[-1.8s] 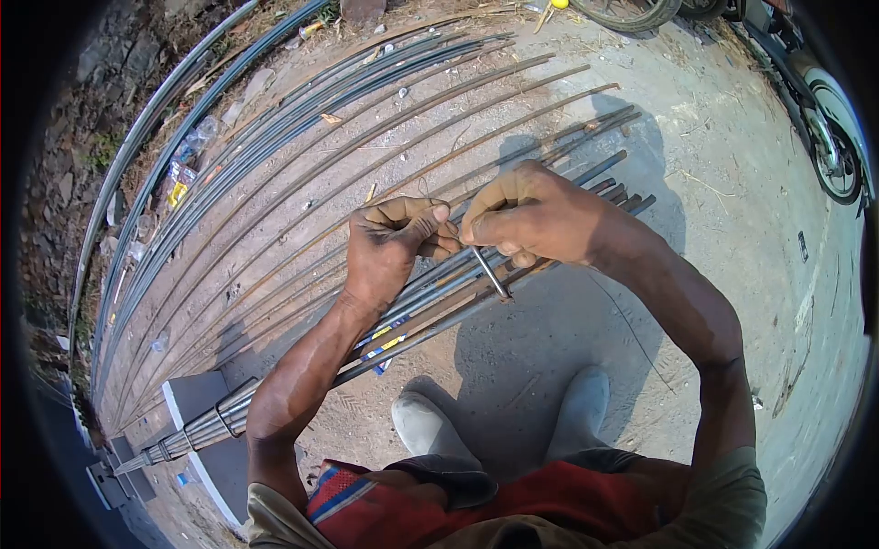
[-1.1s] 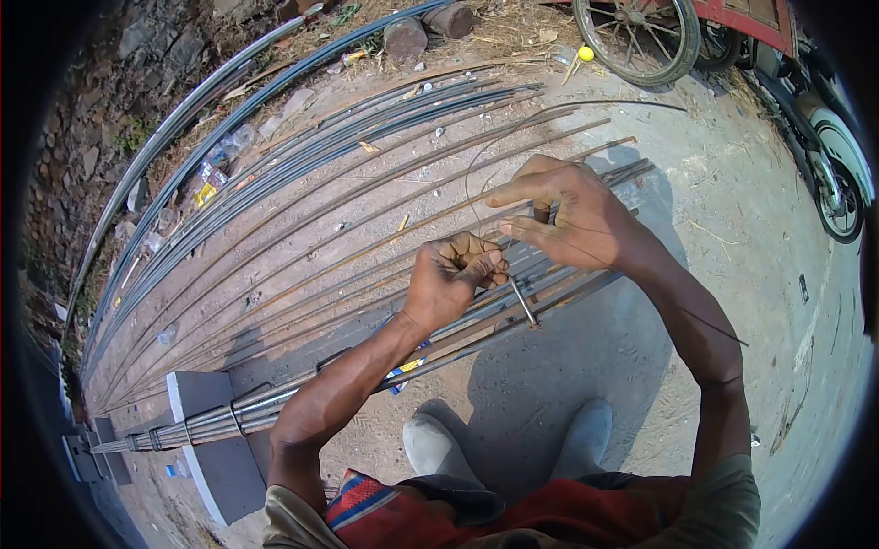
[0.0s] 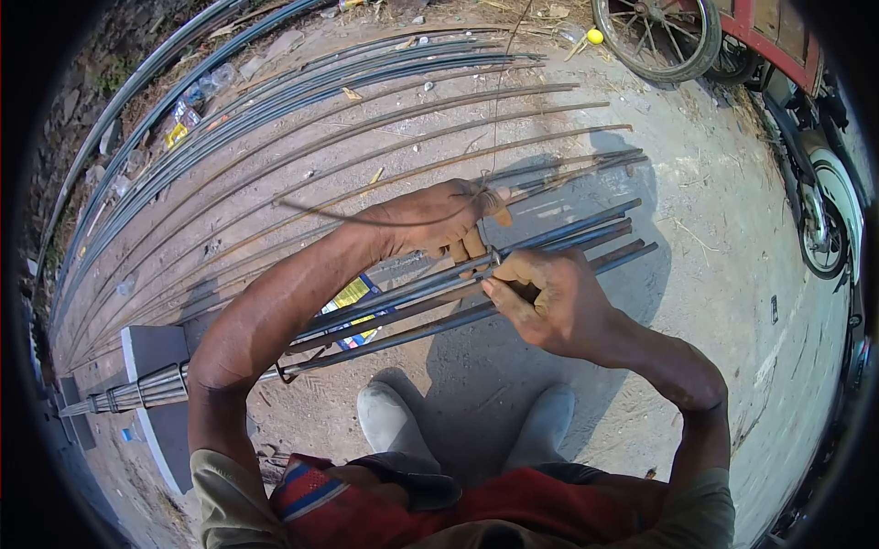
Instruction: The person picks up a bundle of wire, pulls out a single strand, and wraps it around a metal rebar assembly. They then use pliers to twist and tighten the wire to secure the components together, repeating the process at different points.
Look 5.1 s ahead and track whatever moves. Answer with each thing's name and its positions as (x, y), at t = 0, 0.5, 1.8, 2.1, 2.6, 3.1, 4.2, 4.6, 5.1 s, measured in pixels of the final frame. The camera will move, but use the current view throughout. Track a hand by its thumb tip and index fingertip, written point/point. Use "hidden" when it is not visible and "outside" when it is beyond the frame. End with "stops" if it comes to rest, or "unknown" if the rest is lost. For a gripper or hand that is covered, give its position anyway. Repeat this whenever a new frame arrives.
thin strand of tie wire: (488, 181) (469, 191) (441, 277) (444, 286) (453, 256) (499, 200) (487, 225) (478, 213) (490, 225)
left hand: (509, 211)/(499, 227) (487, 271)/(492, 241) (477, 262)/(482, 233) (478, 260)/(486, 228) (473, 258)/(484, 229) (482, 254)/(490, 241) (477, 245)/(483, 237) (476, 250)/(478, 243) (479, 240)/(484, 226)
right hand: (494, 290)/(503, 292) (492, 291)/(515, 258) (504, 263)/(498, 261) (503, 252)/(496, 257) (502, 236)/(504, 243) (506, 157)/(527, 172) (521, 246)/(484, 236) (521, 229)/(477, 220) (517, 231)/(501, 218)

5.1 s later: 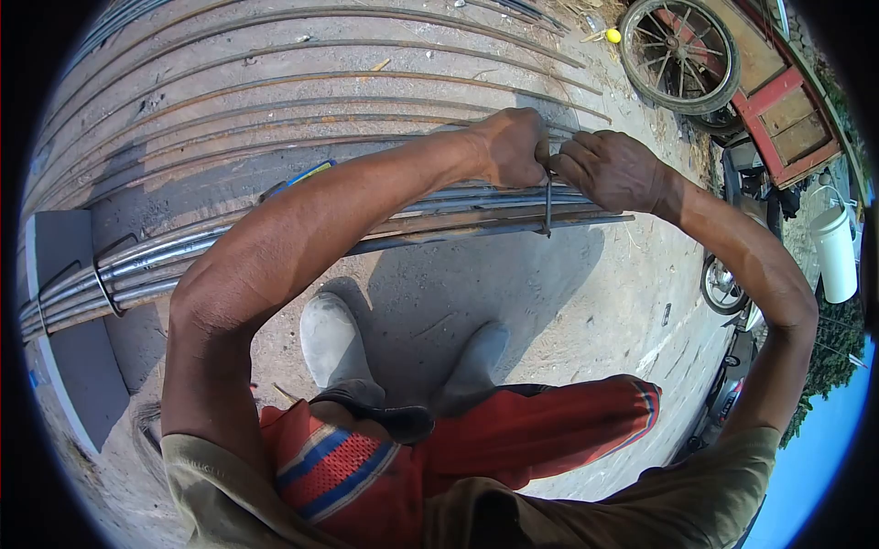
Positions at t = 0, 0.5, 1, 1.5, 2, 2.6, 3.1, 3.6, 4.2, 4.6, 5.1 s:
steel pincer pliers with one red handle: (252, 382) (252, 382) (252, 382) (252, 382) (210, 381) hidden hidden (748, 388) (815, 294) (811, 190) (743, 85)
thin strand of tie wire: (549, 165) (561, 170) (591, 162) (571, 152) hidden hidden hidden hidden hidden hidden hidden
left hand: (537, 174)/(535, 162) (525, 182)/(524, 170) (536, 208)/(538, 187) (195, 340)/(196, 344) (213, 389)/(216, 390) unknown
right hand: (575, 181)/(567, 164) (557, 166)/(570, 175) (569, 175)/(581, 184) (555, 151)/(562, 151) (517, 4)/(505, 0) (762, 34)/(738, 25) unknown

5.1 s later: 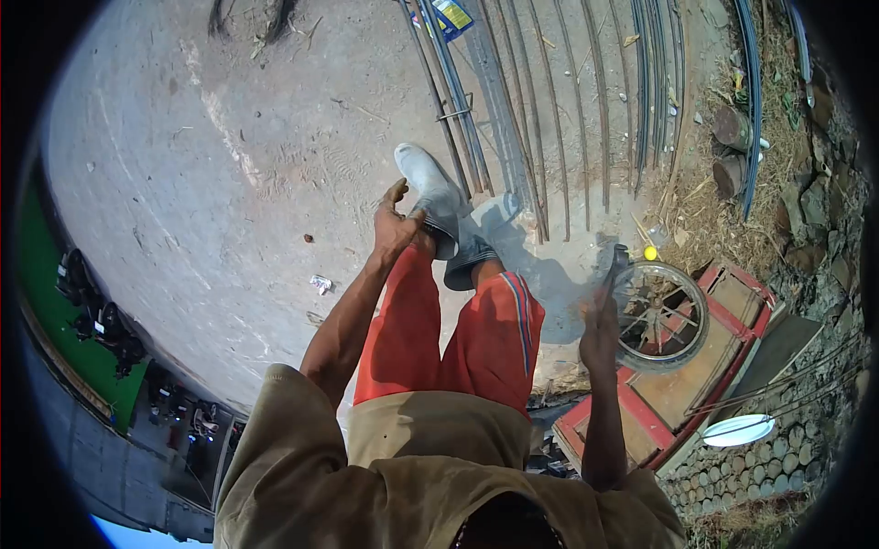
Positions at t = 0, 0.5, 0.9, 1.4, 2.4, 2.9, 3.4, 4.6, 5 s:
steel pincer pliers with one red handle: (608, 279) (501, 106) (471, 106) (461, 106) (468, 107) (473, 111) (466, 106) stops
left hand: (427, 206)/(404, 179) (452, 128)/(437, 90) (458, 118)/(459, 110) (461, 120)/(461, 116) (459, 119)/(457, 114) (460, 116)/(455, 115) (464, 116)/(456, 110) (459, 115)/(457, 116) (457, 119)/(457, 119)
right hand: (592, 305)/(602, 284) (563, 121)/(557, 89) (532, 108)/(522, 80) (522, 113)/(516, 84) (541, 106)/(513, 87) (548, 109)/(521, 95) (538, 111)/(521, 92) (524, 114)/(548, 116) (528, 123)/(548, 126)

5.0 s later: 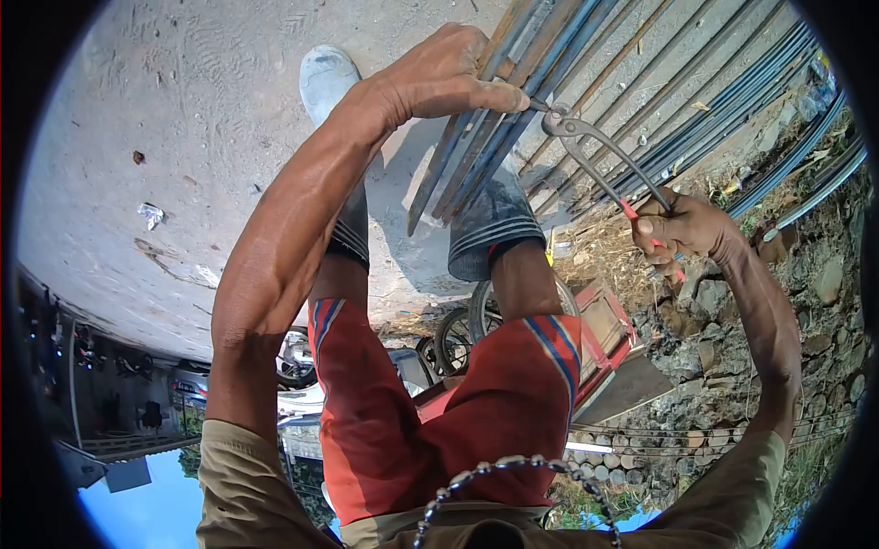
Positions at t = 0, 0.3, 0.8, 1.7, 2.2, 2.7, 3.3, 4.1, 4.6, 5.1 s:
steel pincer pliers with one red handle: (604, 165) (607, 167) (587, 142) (613, 160) (625, 154) (617, 179) (610, 180) (616, 308) (540, 432) (503, 466)
left hand: (514, 107)/(491, 85) (515, 108)/(493, 82) (510, 105)/(484, 92) (514, 103)/(492, 93) (514, 106)/(499, 89) (514, 100)/(495, 88) (512, 94)/(502, 84) (457, 175)/(431, 142) (452, 193)/(438, 182) (495, 434)/(499, 394)
right hand: (637, 231)/(643, 241) (644, 232)/(649, 187) (618, 186)/(625, 133) (662, 164)/(661, 238) (670, 208)/(681, 153) (646, 248)/(645, 235) (648, 276)/(625, 249) (588, 350)/(572, 348) (507, 452)/(485, 446) (475, 477)/(448, 463)

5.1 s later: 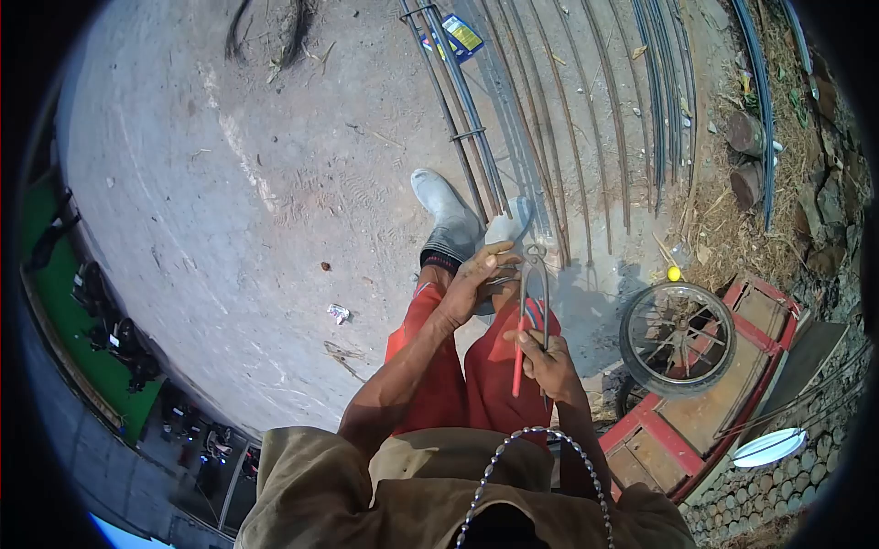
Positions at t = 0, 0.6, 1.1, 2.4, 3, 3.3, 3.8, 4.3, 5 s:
steel pincer pliers with one red handle: (532, 305) (476, 368) (308, 299) (377, 119) (413, 100) (409, 87) stops
thin strand of tie wire: hidden (460, 325) (166, 236) (293, 27) outside outside (357, 37) (373, 47) hidden
left hand: (491, 250)/(507, 247) (454, 318)/(465, 334) (151, 218)/(165, 213) outside outside outside outside outside/(363, 1) (392, 29)/(449, 5)
right hand: (524, 336)/(510, 340) (474, 426)/(448, 420) (266, 338)/(272, 315) (345, 117)/(372, 115) (391, 100)/(411, 94) (386, 93)/(410, 80) (365, 68)/(368, 64) (359, 82)/(375, 77) (418, 59)/(468, 72)

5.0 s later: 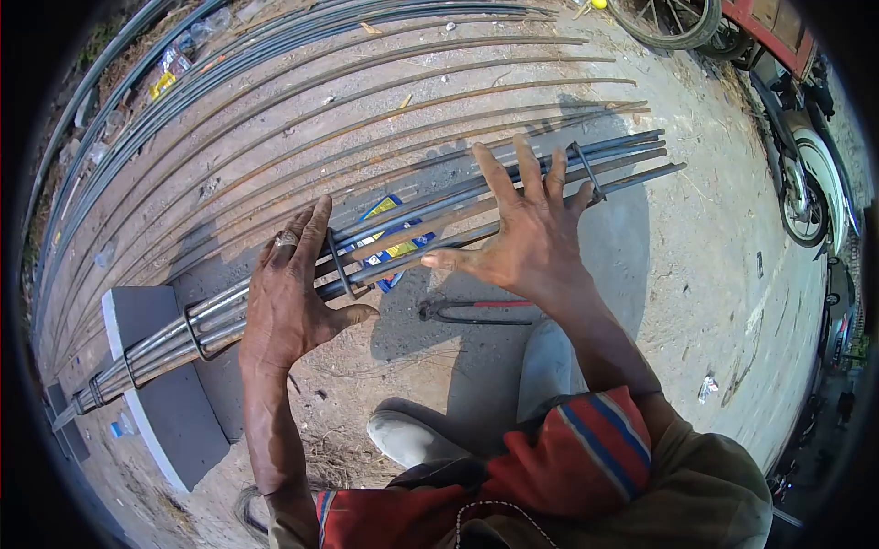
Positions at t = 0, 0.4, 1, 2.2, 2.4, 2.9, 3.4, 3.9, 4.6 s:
rectangular steel stirrup: (339, 265) (341, 269) (357, 258) (413, 248) (411, 247) (407, 248) (405, 234) stops
left hand: (371, 321)/(324, 202) (385, 316)/(336, 208) (403, 307)/(351, 199) (413, 268)/(383, 217) (407, 266)/(381, 214) (403, 267)/(385, 213) (402, 294)/(369, 229) (411, 286)/(387, 254) (375, 390)/(376, 371)
right hand: (445, 265)/(483, 152) (597, 228)/(626, 207) (514, 270)/(558, 199) (437, 257)/(479, 155) (439, 257)/(484, 154) (432, 263)/(486, 155) (497, 272)/(516, 211) (463, 320)/(459, 295) (436, 353)/(437, 347)

